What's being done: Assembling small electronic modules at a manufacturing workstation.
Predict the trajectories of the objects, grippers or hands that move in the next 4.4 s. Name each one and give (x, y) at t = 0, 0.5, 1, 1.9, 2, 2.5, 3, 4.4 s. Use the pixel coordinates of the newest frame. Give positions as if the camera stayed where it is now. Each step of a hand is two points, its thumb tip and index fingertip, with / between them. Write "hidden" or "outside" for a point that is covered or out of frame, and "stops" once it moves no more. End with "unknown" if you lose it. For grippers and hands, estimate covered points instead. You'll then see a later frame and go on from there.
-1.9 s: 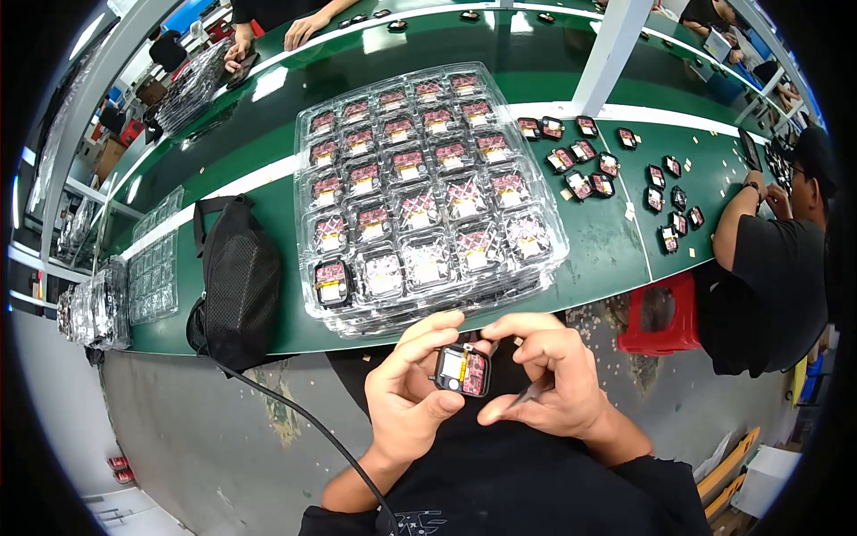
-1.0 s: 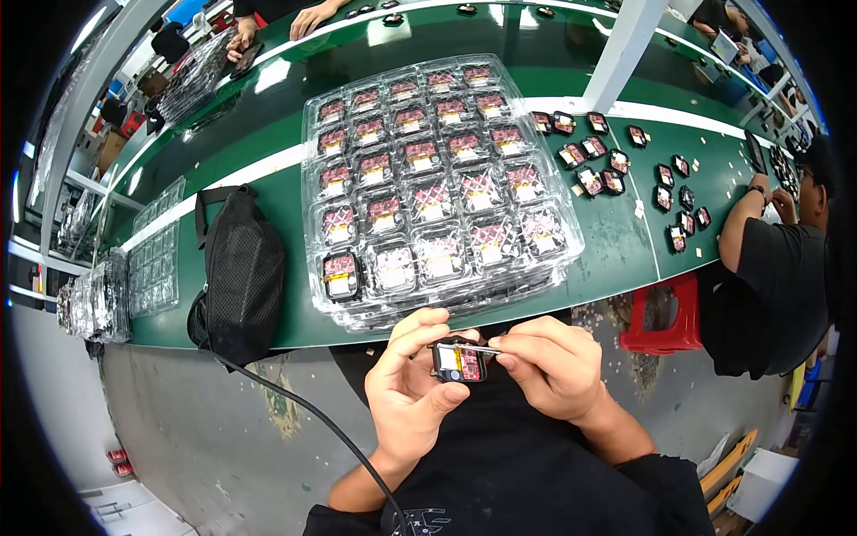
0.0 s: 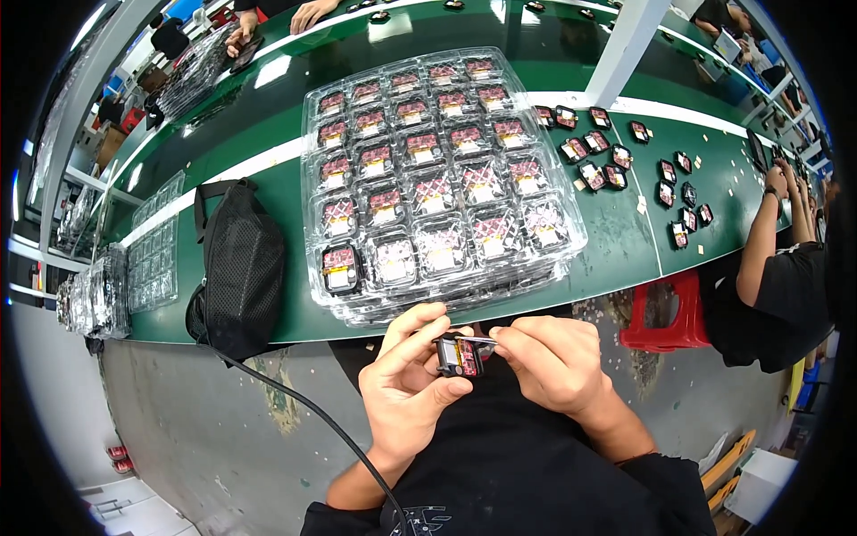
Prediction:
metal tweezers: (482, 339) (486, 340) (486, 344) (607, 192) (588, 187) (586, 204) (593, 229) (483, 327)
small black module with pink label: (459, 355) (464, 358) (463, 359) (385, 271) (389, 263) stops
small black module with pink label: (591, 176) (591, 176) (591, 176) (591, 176) (589, 174) (587, 189) (592, 211) (461, 346)
left hand: (471, 387)/(443, 316) (483, 390)/(456, 318) (479, 389)/(446, 316) (407, 290)/(392, 302) (411, 286)/(397, 282) (407, 295)/(404, 265) (404, 301)/(402, 263) (468, 388)/(450, 302)
right hand: (499, 345)/(500, 330) (500, 349)/(502, 332) (497, 346)/(503, 336) (606, 198)/(603, 192) (587, 193)/(593, 181) (585, 211)/(595, 194) (587, 233)/(596, 220) (510, 334)/(500, 314)

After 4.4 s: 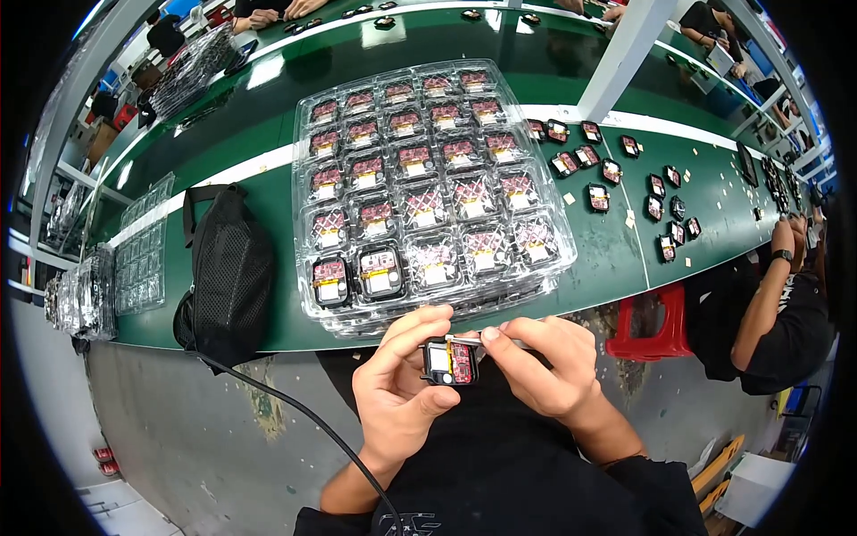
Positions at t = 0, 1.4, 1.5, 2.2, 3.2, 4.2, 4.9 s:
metal tweezers: (471, 340) (464, 343) (464, 343) (467, 344) (468, 349) (589, 213) (589, 216)
small black module with pink label: (451, 362) (445, 360) (447, 361) (443, 359) (444, 365) (442, 270) (429, 250)
left hand: (458, 402)/(439, 315) (466, 388)/(427, 311) (468, 388)/(429, 311) (460, 385)/(431, 316) (462, 390)/(429, 318) (467, 293)/(446, 276) (435, 295)/(432, 254)
right hand: (498, 347)/(488, 328) (479, 351)/(479, 337) (480, 353)/(478, 336) (494, 351)/(484, 335) (483, 354)/(484, 342) (585, 215)/(596, 202) unknown

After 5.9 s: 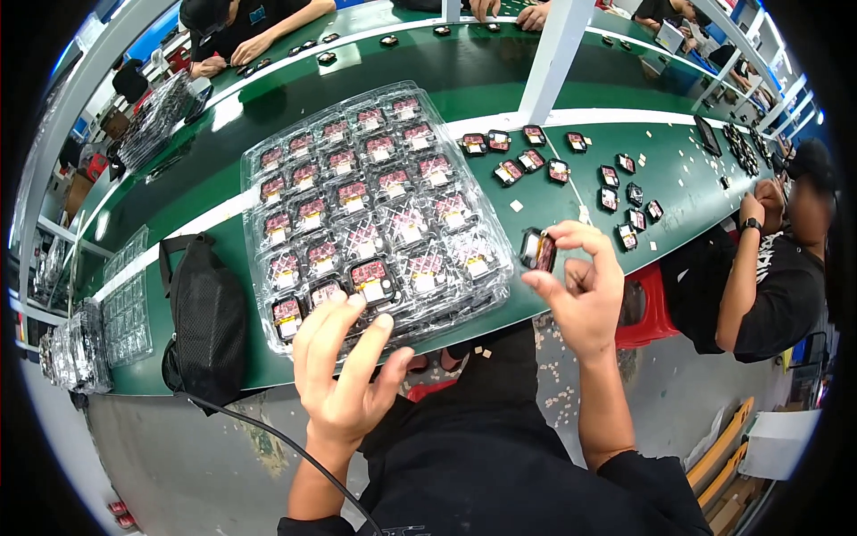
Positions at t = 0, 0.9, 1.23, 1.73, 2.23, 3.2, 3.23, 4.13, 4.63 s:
metal tweezers: (573, 279) (443, 349) (437, 352) (439, 349) (444, 349) (495, 291) (490, 287) (477, 296) (475, 300)
small black module with pink label: (538, 251) (411, 370) (410, 367) (412, 366) (416, 366) (415, 290) (416, 287) (429, 269) (425, 270)
left hand: (408, 348)/(386, 316) (392, 396)/(404, 330) (398, 394)/(404, 327) (409, 391)/(400, 324) (421, 390)/(405, 323) (440, 330)/(402, 282) (440, 322)/(403, 275) (435, 301)/(426, 284) (422, 316)/(422, 282)
right hand: (523, 277)/(555, 246) (466, 357)/(451, 332) (450, 361)/(447, 336) (451, 358)/(450, 339) (451, 353)/(450, 339) (494, 303)/(492, 275) (490, 294)/(486, 266) (487, 304)/(486, 282) (487, 308)/(485, 288)

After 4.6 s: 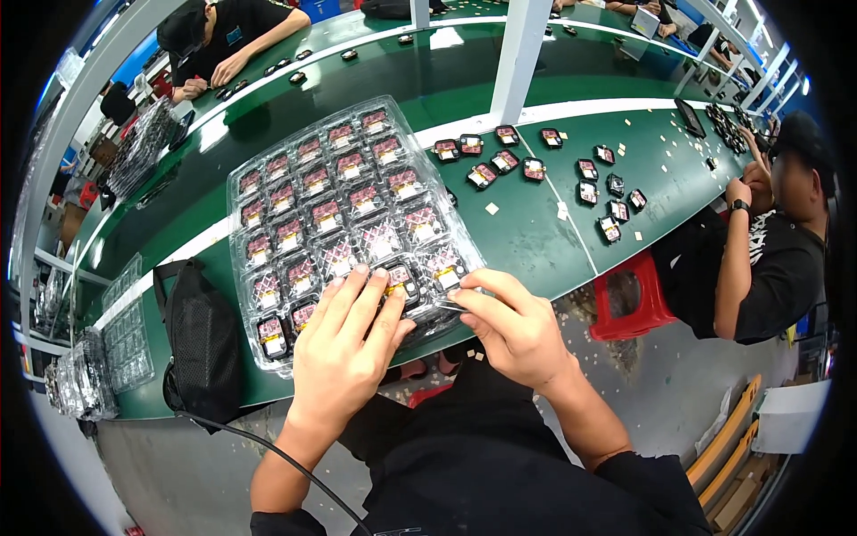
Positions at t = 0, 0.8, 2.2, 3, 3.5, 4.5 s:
metal tweezers: (451, 307) (599, 247) (431, 360) (428, 363) (431, 363) hidden
small black module with pink label: (608, 229) (589, 233) (401, 376) (401, 378) (406, 375) (439, 262)
left hand: (401, 325)/(398, 292) (442, 381)/(446, 365) (389, 400)/(389, 342) (391, 401)/(383, 342) (421, 400)/(389, 342) (409, 345)/(377, 316)
right hand: (464, 314)/(460, 295) (591, 245)/(602, 236) (449, 366)/(446, 351) (443, 368)/(441, 357) (443, 368)/(443, 359) (485, 304)/(454, 273)

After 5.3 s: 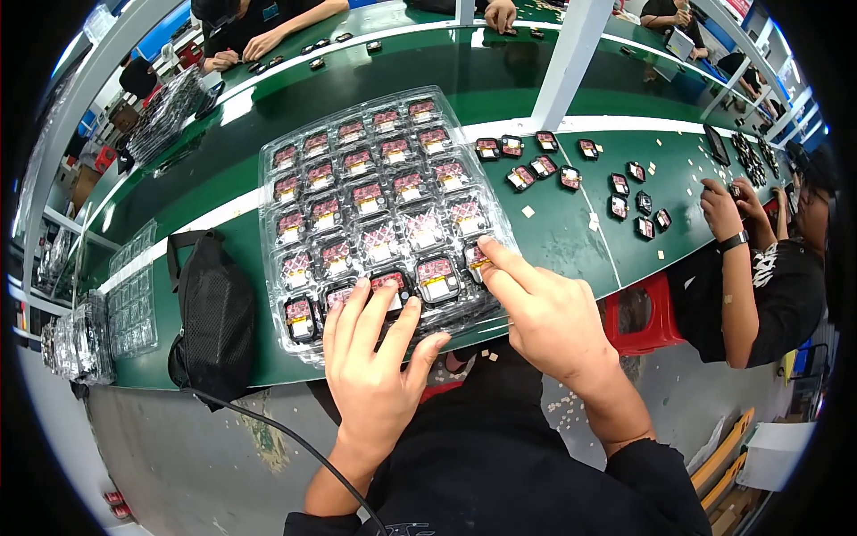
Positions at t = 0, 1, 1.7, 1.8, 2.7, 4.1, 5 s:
metal tweezers: hidden hidden (475, 358) (466, 358) (446, 364) (444, 361) (444, 368)
small black module with pink label: (521, 178) (554, 243) (430, 377) (427, 375) (431, 377) (430, 377) (428, 385)
left hand: (440, 337)/(412, 305) (468, 405)/(459, 388) (416, 398)/(422, 341) (415, 395)/(418, 341) (426, 398)/(422, 347) (432, 393)/(423, 347) (432, 404)/(413, 347)
right hand: (520, 298)/(495, 281) (544, 261)/(569, 247) (453, 397)/(469, 336) (471, 381)/(463, 333) (460, 372)/(455, 355) (459, 366)/(458, 355) (460, 371)/(452, 360)

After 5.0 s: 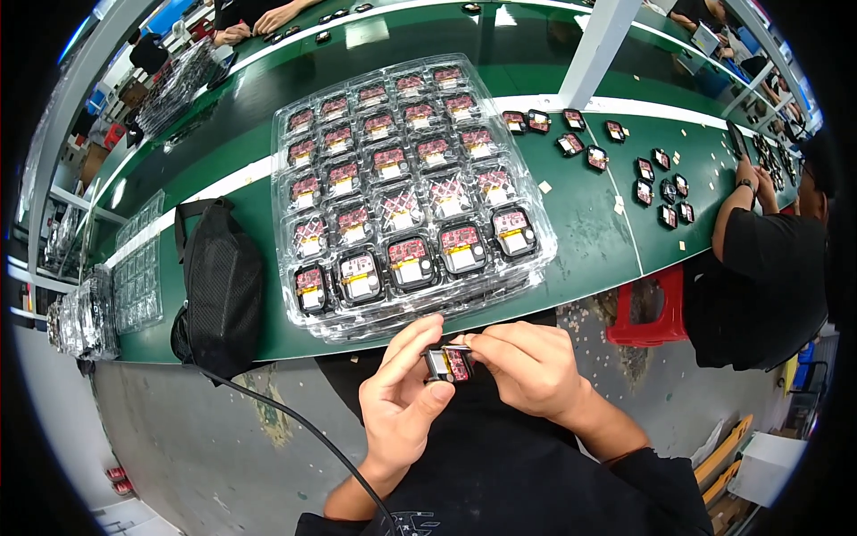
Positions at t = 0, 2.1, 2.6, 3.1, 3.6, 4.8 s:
metal tweezers: (463, 347) (631, 226) (584, 349) (510, 374) (499, 386) (474, 348)
small black module with pink label: (449, 364) (316, 234) stops
small black module with pink label: (643, 193) (631, 219) (558, 319) (488, 363) (473, 379) (452, 366)
left hand: (450, 386)/(433, 324) (330, 276)/(313, 230) (456, 393)/(413, 324) (483, 410)/(460, 337) (450, 399)/(451, 325) (461, 397)/(435, 331)
right hand: (480, 351)/(473, 339) (625, 221)/(637, 218) (529, 357)/(581, 312) (475, 414)/(495, 332) (477, 408)/(478, 347) (485, 356)/(487, 339)

